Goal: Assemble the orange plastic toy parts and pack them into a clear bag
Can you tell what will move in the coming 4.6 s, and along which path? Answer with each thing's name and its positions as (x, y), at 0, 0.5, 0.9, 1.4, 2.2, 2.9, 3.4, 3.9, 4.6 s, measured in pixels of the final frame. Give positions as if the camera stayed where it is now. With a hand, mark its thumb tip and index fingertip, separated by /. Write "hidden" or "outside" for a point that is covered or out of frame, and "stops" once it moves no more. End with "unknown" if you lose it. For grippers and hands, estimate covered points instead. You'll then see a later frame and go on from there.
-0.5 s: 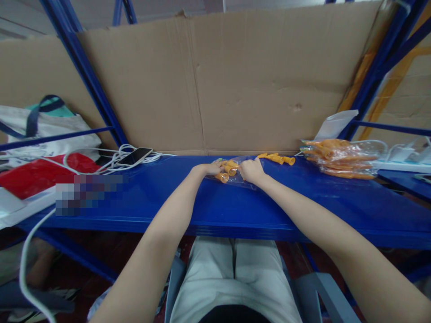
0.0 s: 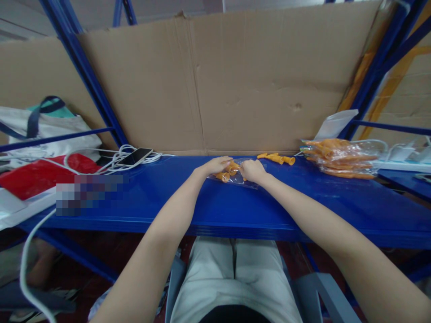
clear plastic bag with orange toy parts: (231, 174) (231, 175) (228, 174) (218, 169) (219, 168) (218, 168) (219, 167) (228, 169) (228, 169)
left hand: (229, 163)/(233, 160) (239, 160)/(240, 160) (249, 168)/(249, 160) (245, 167)/(240, 159) (245, 169)/(246, 167) (244, 168)/(245, 168) (242, 168)/(244, 168) (228, 152)/(229, 154) (224, 163)/(221, 160)
right hand: (241, 168)/(242, 169) (243, 172)/(244, 173) (244, 179)/(247, 178) (244, 176)/(242, 173) (247, 170)/(242, 166) (248, 174)/(245, 175) (247, 174)/(244, 175) (239, 170)/(240, 175) (235, 172)/(231, 173)

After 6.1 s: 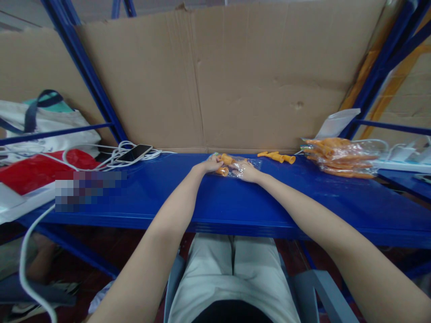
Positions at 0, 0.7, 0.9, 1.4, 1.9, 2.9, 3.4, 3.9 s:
right hand: (231, 170)/(225, 166) (233, 171)/(226, 165) (233, 171)/(226, 165) (241, 166)/(239, 164) (242, 168)/(240, 164) (242, 167)/(238, 165) (234, 167)/(229, 162) (235, 167)/(230, 158)

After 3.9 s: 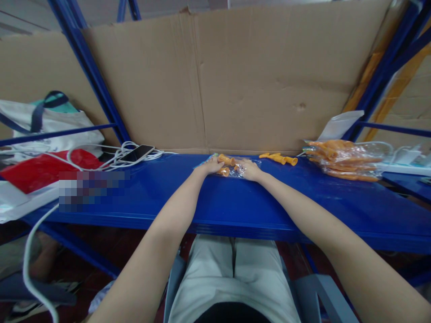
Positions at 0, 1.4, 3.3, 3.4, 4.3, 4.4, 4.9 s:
curved orange plastic toy piece: (273, 158) (272, 157) (244, 165) (242, 165) (240, 169) stops
right hand: (236, 168)/(231, 159) (277, 161)/(274, 157) (244, 168)/(243, 167) (243, 169)/(242, 169) (246, 169)/(240, 168) (246, 167)/(241, 166) (253, 166)/(248, 166)

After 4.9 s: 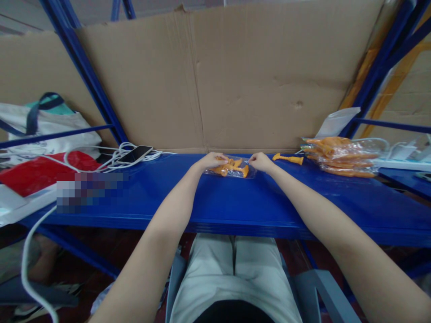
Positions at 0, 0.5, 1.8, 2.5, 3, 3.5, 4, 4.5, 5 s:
clear plastic bag with orange toy parts: (229, 168) (228, 167) (217, 164) (216, 164) (215, 164) (215, 165) (216, 165) (227, 169) (227, 166)
left hand: (228, 163)/(228, 162) (232, 164)/(231, 162) (244, 165)/(242, 163) (244, 163)/(243, 161) (243, 161)/(243, 160) (241, 158)/(242, 157) (242, 158)/(243, 157) (230, 146)/(229, 151) (209, 153)/(209, 152)

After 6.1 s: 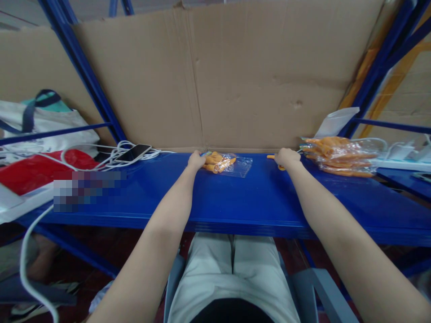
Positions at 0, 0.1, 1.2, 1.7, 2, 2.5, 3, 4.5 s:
clear plastic bag with orange toy parts: (226, 164) (226, 164) (224, 162) (224, 163) (225, 164) (227, 164) (229, 164) (236, 165)
orange plastic toy leg: (277, 161) (272, 162) (243, 161) (239, 164) (236, 165) (238, 167) (238, 166) hidden
left hand: (204, 157)/(202, 154) (203, 157)/(201, 154) (204, 157)/(204, 160) (213, 158)/(214, 160) (216, 160)/(221, 161) (225, 157)/(229, 161) (229, 157)/(230, 161) (229, 159)/(230, 158)
right hand: (273, 155)/(278, 157) (270, 152)/(273, 157) (252, 161)/(249, 161) (240, 167)/(240, 167) (239, 166)/(240, 168) (240, 166)/(237, 166) (241, 163)/(237, 161) (248, 164)/(252, 164)

